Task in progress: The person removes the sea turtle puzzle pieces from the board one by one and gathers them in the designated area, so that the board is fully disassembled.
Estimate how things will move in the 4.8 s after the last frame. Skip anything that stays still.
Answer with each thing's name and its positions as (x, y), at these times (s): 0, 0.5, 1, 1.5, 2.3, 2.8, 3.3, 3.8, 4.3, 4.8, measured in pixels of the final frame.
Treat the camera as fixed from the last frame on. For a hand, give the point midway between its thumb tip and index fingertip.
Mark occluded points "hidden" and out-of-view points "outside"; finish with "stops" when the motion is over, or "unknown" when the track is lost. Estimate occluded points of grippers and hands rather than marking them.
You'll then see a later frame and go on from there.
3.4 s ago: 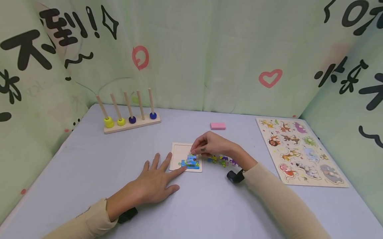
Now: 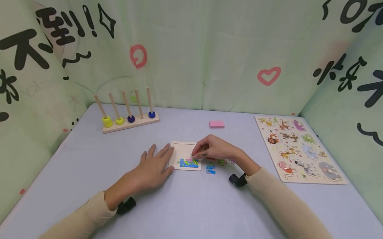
right hand: (199, 157) (192, 156) (190, 158) (189, 159) (190, 159) (190, 159) (190, 159) (189, 158) (189, 156) (197, 156)

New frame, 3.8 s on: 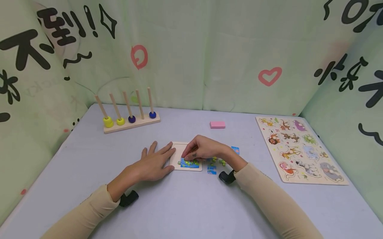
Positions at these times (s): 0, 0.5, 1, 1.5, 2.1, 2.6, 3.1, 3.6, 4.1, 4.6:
blue and green edge puzzle piece: (186, 163) (185, 161) (193, 162) (209, 163) (222, 168) (224, 169) stops
right hand: (190, 158) (190, 156) (198, 156) (213, 158) (225, 163) (227, 164) (228, 165) (229, 165) (225, 162) (211, 157)

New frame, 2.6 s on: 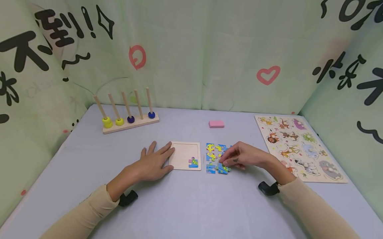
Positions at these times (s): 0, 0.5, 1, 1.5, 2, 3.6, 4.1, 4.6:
right hand: (226, 164) (227, 164) (228, 164) (224, 161) (210, 156) (198, 161) stops

